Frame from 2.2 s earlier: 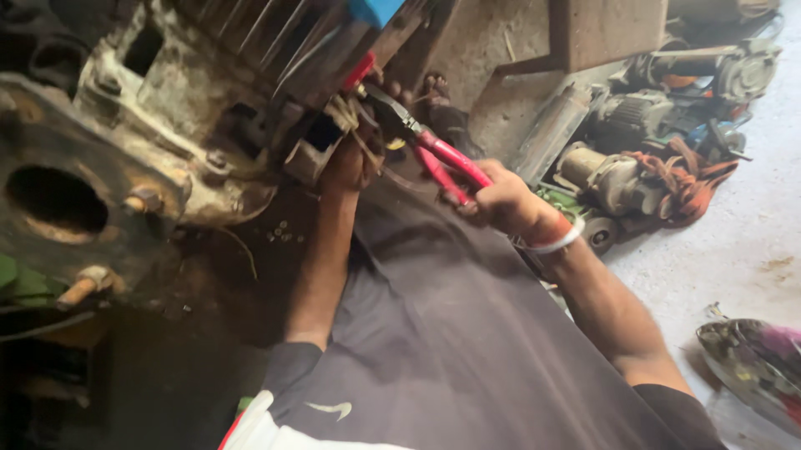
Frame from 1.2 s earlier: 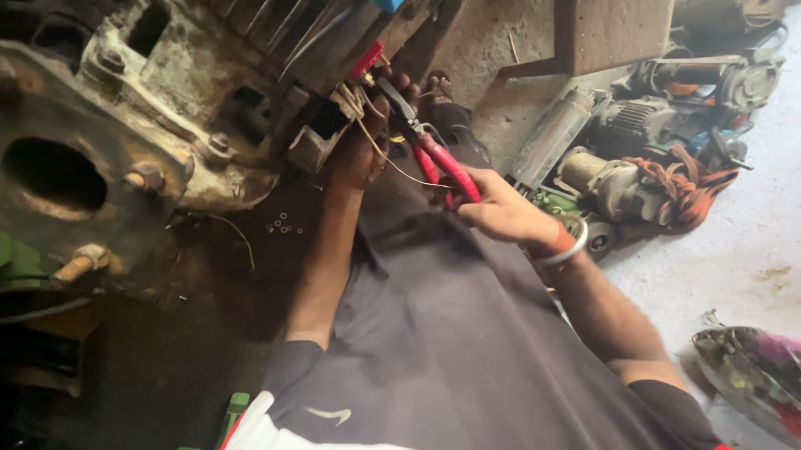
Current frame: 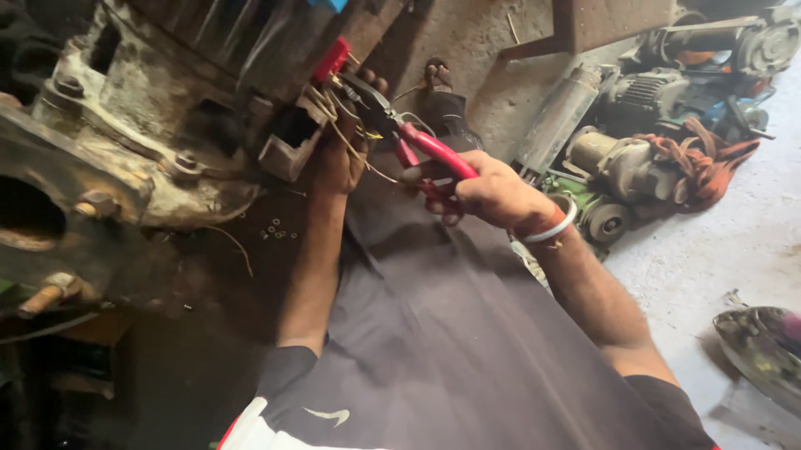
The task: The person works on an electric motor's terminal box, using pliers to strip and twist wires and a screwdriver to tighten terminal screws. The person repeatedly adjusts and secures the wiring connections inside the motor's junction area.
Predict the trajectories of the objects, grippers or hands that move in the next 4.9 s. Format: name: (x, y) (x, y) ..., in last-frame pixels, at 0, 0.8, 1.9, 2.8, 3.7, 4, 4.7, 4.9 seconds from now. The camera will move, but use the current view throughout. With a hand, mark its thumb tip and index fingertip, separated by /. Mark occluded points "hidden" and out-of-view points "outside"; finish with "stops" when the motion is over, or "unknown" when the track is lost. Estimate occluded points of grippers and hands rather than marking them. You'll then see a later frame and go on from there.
red-handled pliers: (408, 136) (404, 146) (402, 130) (404, 132) (399, 135) (395, 144) (404, 153) (403, 156)
bunch of motor lead wires: (353, 131) (351, 135) (339, 120) (341, 125) (341, 137) (336, 147) (352, 144) (352, 149)
left hand: (348, 106)/(352, 71) (345, 107)/(354, 72) (346, 110)/(350, 70) (347, 103)/(349, 69) (340, 110)/(340, 75) (344, 116)/(349, 78) (359, 112)/(374, 84) (359, 115)/(374, 85)
right hand: (461, 199)/(416, 178) (441, 204)/(423, 131) (434, 203)/(434, 110) (434, 204)/(439, 107) (435, 195)/(429, 107) (431, 196)/(424, 120) (435, 209)/(406, 143) (429, 213)/(404, 149)

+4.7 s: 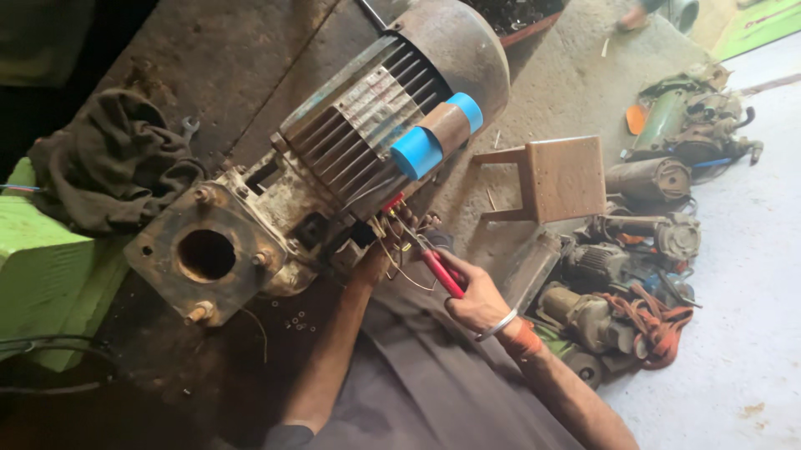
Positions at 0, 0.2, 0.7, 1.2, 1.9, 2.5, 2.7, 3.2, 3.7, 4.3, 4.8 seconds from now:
red-handled pliers: (431, 259) (428, 262) (426, 248) (428, 244) (430, 245) (524, 128) (518, 127) (503, 123) stops
short yellow wire piece: (260, 328) (260, 328) (260, 328) (260, 328) (260, 328) (260, 328) (260, 328) (260, 328) (256, 354) (248, 401) (331, 405)
small black rectangular case: hidden hidden hidden hidden hidden hidden hidden hidden (244, 324) (257, 377) (365, 385)
bunch of motor lead wires: (394, 246) (394, 250) (387, 245) (389, 245) (394, 242) (413, 251) (421, 274) (409, 244) (402, 267) stops
left hand: (397, 229)/(409, 213) (397, 230)/(409, 214) (385, 231)/(391, 204) (388, 226)/(393, 206) (391, 225)/(401, 208) (413, 251)/(413, 259) (420, 264)/(424, 264) (434, 268)/(430, 266) (246, 311)/(239, 323) (255, 388)/(238, 386) (322, 431)/(308, 434)
right hand: (454, 300)/(438, 249) (447, 304)/(433, 255) (444, 294)/(447, 236) (454, 287)/(452, 230) (451, 287)/(447, 229) (543, 160)/(534, 121) (505, 126)/(500, 106) (470, 224)/(458, 218) (416, 333)/(405, 333) (322, 380)/(295, 340) (384, 421)/(334, 365)

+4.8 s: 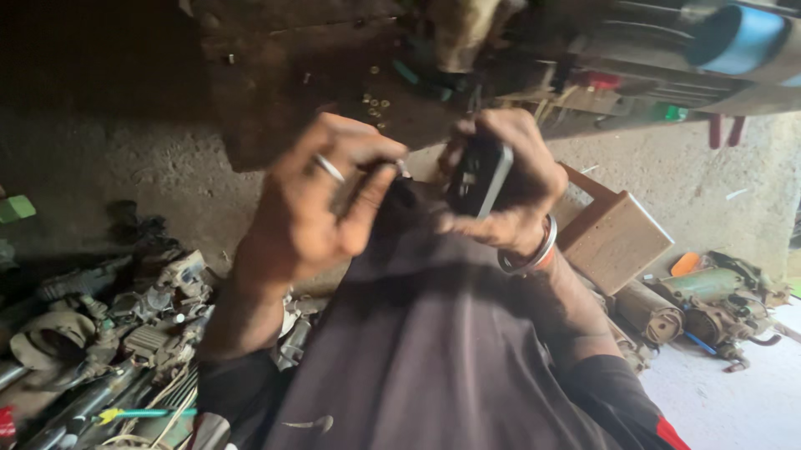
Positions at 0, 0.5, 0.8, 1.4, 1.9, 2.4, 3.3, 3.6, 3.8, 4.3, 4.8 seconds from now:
short yellow wire piece: (378, 167) (454, 260) (446, 286) (538, 271) (560, 179) (546, 185) (544, 175) (546, 166) hidden hidden hidden
small black rectangular case: (478, 175) (396, 112) (324, 76) hidden hidden hidden hidden hidden hidden hidden hidden
bunch of motor lead wires: (557, 110) (557, 110) (557, 110) (557, 110) (538, 144) (531, 138) (529, 147) (538, 148) (543, 145) (560, 142) (555, 140)
left hand: (388, 168)/(390, 147) (384, 251)/(388, 232) (394, 273)/(398, 257) (551, 264)/(556, 257) (527, 162)/(521, 159) (520, 150)/(514, 141) (530, 152)/(523, 145) (517, 158)/(511, 146) (504, 169)/(488, 144) (543, 135)/(546, 116) (554, 120)/(560, 109)
right hand: (440, 228)/(485, 118) (388, 132)/(381, 117) (316, 87)/(329, 81) (544, 283)/(545, 266) (544, 177)/(539, 175) (542, 178)/(530, 176) (534, 177)/(522, 184) (544, 167)/(538, 162) (584, 179)/(578, 168) (591, 137)/(600, 125) (585, 112)/(599, 105)

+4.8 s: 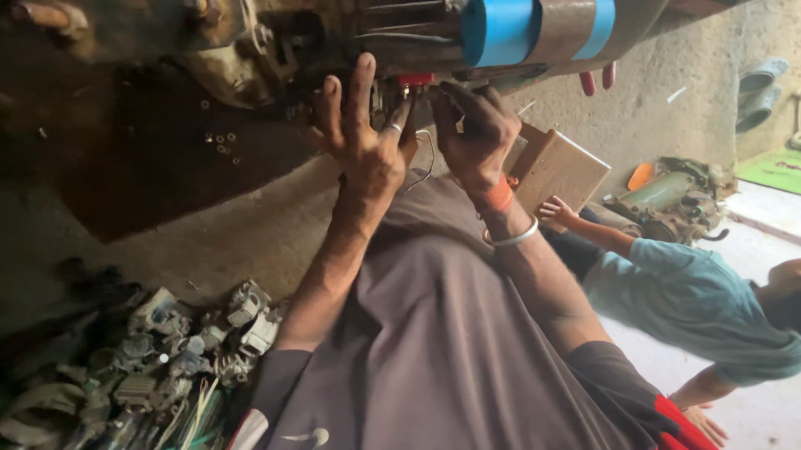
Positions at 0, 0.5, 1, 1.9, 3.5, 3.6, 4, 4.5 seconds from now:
red-handled pliers: (597, 75) (597, 75) (597, 75) (597, 75) (597, 75) (597, 75) (619, 85) (493, 193)
short yellow wire piece: hidden hidden hidden (460, 119) (383, 241) (396, 230) (449, 159) hidden
bunch of motor lead wires: (417, 131) (421, 127) (432, 124) (437, 124) (397, 162) (397, 162) (451, 183) (446, 150)
left hand: (411, 109)/(411, 98) (416, 112)/(426, 92) (419, 102)/(419, 93) (417, 106)/(408, 105) (352, 194)/(365, 197) (380, 181)/(380, 185) (450, 126)/(449, 113) (434, 137)/(423, 120)
right hand: (440, 92)/(449, 81) (428, 110)/(430, 109) (451, 85)/(457, 79) (451, 92)/(459, 88) (469, 185)/(462, 164) (539, 117)/(551, 102) (586, 87)/(598, 77) (517, 240)/(476, 206)

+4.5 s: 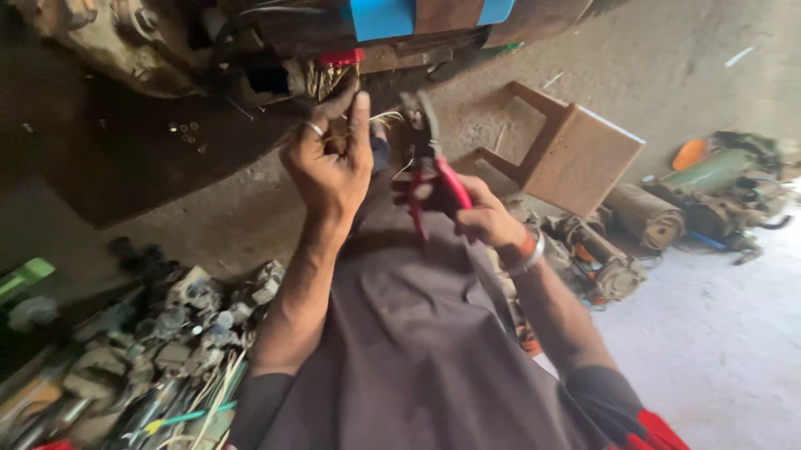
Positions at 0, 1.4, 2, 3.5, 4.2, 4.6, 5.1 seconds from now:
red-handled pliers: (429, 166) (420, 126) (565, 94) (583, 56) stops
short yellow wire piece: hidden (394, 165) (380, 194) (316, 148) stops
bunch of motor lead wires: (376, 116) (397, 97) (352, 120) (341, 64) (317, 54) (335, 67) (332, 65)
left hand: (362, 101)/(351, 82) (401, 112)/(390, 112) (364, 113)/(364, 121) (334, 58)/(345, 65) (304, 52)/(289, 69) (310, 66)/(298, 70) (326, 69)/(321, 81)
right hand: (464, 219)/(425, 180) (429, 153)/(410, 145) (543, 140)/(559, 103) (373, 36)/(360, 42) (348, 21)/outside (371, 28)/(364, 37) (348, 42)/(355, 28)

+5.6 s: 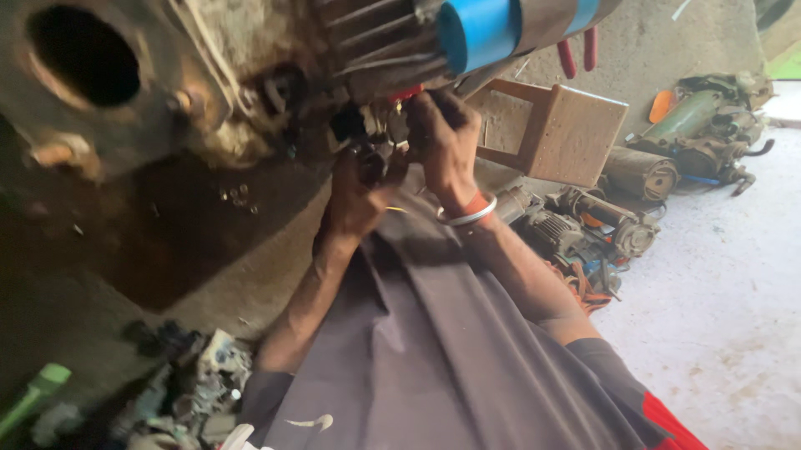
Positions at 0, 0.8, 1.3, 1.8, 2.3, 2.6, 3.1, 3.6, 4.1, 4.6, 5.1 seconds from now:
bunch of motor lead wires: (396, 140) (439, 141) (424, 128) (419, 120) (421, 113) (425, 114) (429, 107) (431, 104) (434, 113) stops
left hand: (402, 159)/(390, 151) (435, 169)/(424, 153) (411, 131)/(413, 134) (413, 122)/(408, 114) (428, 95)/(416, 69) (437, 90)/(428, 63) (429, 93)/(430, 80) (430, 81)/(432, 65) (414, 106)/(417, 97) (411, 113)/(398, 139) (418, 114)/(404, 124)
right hand: (425, 94)/(414, 105) (460, 121)/(452, 121) (454, 105)/(445, 104) (448, 96)/(437, 90) (445, 86)/(437, 81) (452, 77)/(439, 74) (456, 69)/(459, 56) (454, 73)/(454, 66) (456, 66)/(454, 60) (452, 71)/(452, 55) (453, 76)/(456, 63)

